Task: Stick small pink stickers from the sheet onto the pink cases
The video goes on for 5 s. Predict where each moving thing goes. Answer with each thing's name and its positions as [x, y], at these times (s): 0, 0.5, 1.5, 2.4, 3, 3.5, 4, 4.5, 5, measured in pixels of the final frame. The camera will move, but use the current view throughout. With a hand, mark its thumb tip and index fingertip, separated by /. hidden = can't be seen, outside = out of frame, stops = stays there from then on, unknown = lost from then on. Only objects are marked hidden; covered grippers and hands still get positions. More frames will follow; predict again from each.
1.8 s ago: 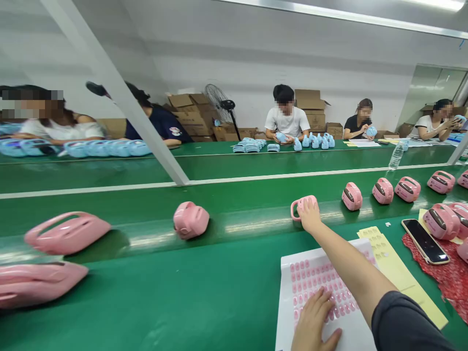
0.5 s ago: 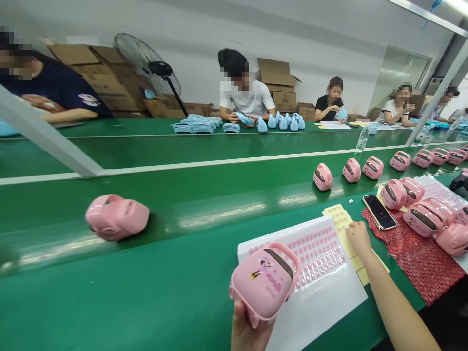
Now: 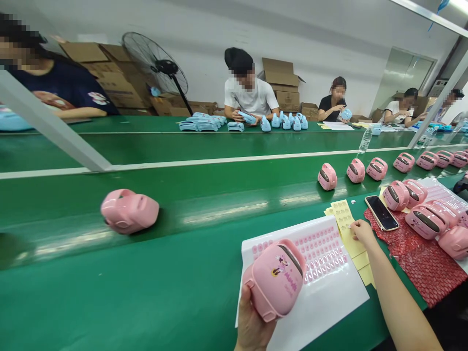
pink Minnie case with handle: [275, 280] [274, 281] [289, 264] [287, 263] [292, 262] [289, 264] [289, 265] [306, 268] [310, 265]
left hand: [242, 278]/[255, 258] [239, 278]/[252, 258] [275, 253]/[274, 243] [275, 252]/[272, 244] [303, 263]/[284, 244] [277, 251]/[279, 243] [287, 264]/[280, 245] [302, 280]/[288, 250] [305, 282]/[304, 269]
right hand: [350, 226]/[350, 228] [350, 226]/[350, 228] [296, 256]/[302, 259] [298, 255]/[299, 258] [308, 244]/[309, 246] [348, 220]/[350, 226] [338, 227]/[339, 223] unknown

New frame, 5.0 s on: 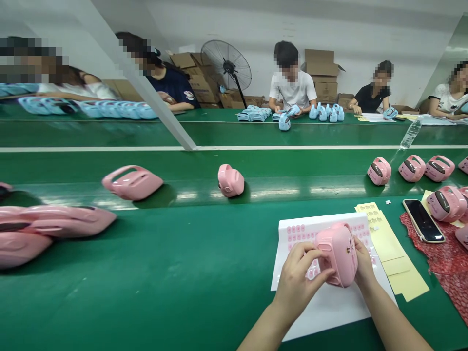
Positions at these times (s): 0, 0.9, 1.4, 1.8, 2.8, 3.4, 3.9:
pink Minnie case with handle: [337, 254] [337, 255] [336, 259] [335, 259] [331, 263] [331, 264] [332, 266]
left hand: [332, 269]/[332, 257] [329, 267]/[327, 261] [327, 268]/[325, 265] [325, 269]/[324, 264] [325, 274]/[323, 268] [324, 276]/[319, 281] [320, 273]/[319, 279]
right hand: [341, 244]/[342, 239] [345, 241]/[343, 237] [346, 243]/[344, 239] [343, 246]/[341, 243] [337, 249]/[336, 250] stops

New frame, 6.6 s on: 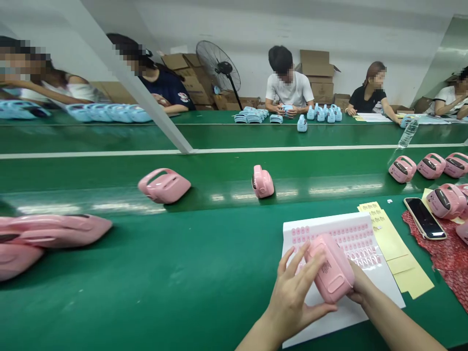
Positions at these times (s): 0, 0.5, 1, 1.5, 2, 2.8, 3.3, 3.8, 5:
pink Minnie case with handle: [330, 268] [323, 285] [320, 281] [282, 276] [280, 262] [278, 264] [272, 263] [310, 275] [312, 291]
left hand: [333, 310]/[326, 261] [318, 297]/[303, 250] [305, 269]/[303, 249] [257, 274]/[276, 260] [263, 263]/[276, 243] [261, 267]/[277, 248] [253, 266]/[265, 245] [307, 305]/[299, 252] [309, 333]/[288, 252]

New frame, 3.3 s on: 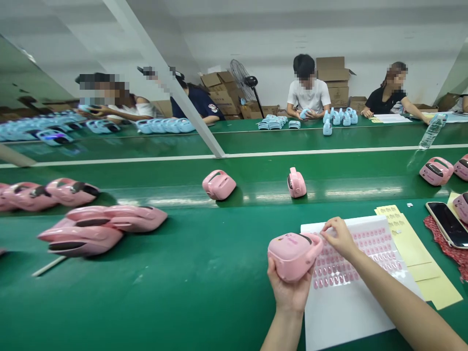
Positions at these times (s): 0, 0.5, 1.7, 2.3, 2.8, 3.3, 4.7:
pink Minnie case with handle: [293, 255] [328, 269] [330, 285] [343, 169] [357, 168] stops
pink Minnie case with handle: [296, 183] [296, 183] [296, 183] [296, 183] [301, 175] [335, 249] [354, 245]
left hand: [277, 257]/[286, 240] [324, 299]/[317, 247] [327, 324]/[307, 247] [333, 273]/[337, 265] [327, 262]/[327, 251] unknown
right hand: [322, 231]/[323, 232] [327, 255]/[334, 258] [336, 251]/[342, 258] [339, 162]/[342, 158] [303, 185]/[306, 188] [351, 242]/[354, 250] [348, 248]/[352, 253]

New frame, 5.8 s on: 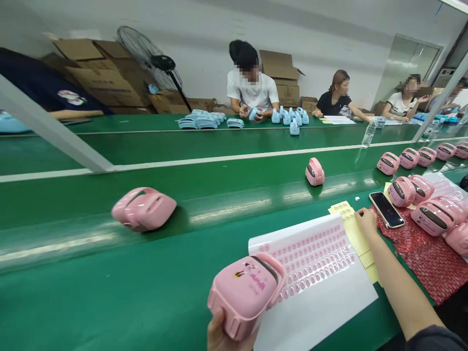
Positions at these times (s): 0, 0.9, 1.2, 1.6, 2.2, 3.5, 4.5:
pink Minnie case with handle: [245, 294] [226, 313] [216, 322] [209, 320] [245, 296] [259, 308] [268, 308]
right hand: [356, 214]/[357, 217] [357, 212]/[359, 212] [298, 234]/[294, 227] [267, 254]/[268, 257] [264, 281]/[267, 286] [270, 275]/[277, 271] [276, 279]/[272, 256]

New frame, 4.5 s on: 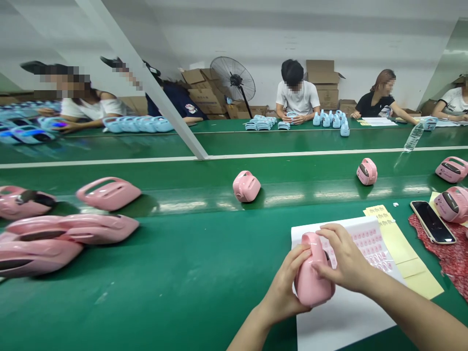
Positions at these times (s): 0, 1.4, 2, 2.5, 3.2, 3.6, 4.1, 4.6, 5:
pink Minnie case with handle: [314, 273] [345, 172] stops
white sheet of pink stickers: [345, 283] [341, 275] [336, 290] [338, 299] [328, 291] [334, 298] [335, 295] [332, 290] [329, 279]
left hand: [312, 300]/[310, 255] [309, 256]/[305, 248] [299, 256]/[292, 259] [305, 262]/[316, 253] [303, 257]/[310, 248] [339, 260]/[344, 254] [339, 252]/[342, 259] [324, 255]/[322, 264] [310, 245]/[306, 253]
right hand: [315, 257]/[312, 237] [334, 240]/[325, 230] [325, 268]/[322, 253] [323, 261]/[326, 264] [359, 256]/[358, 253] [355, 254]/[356, 257] [357, 246]/[363, 239] [359, 239]/[361, 242] [359, 234]/[361, 236]

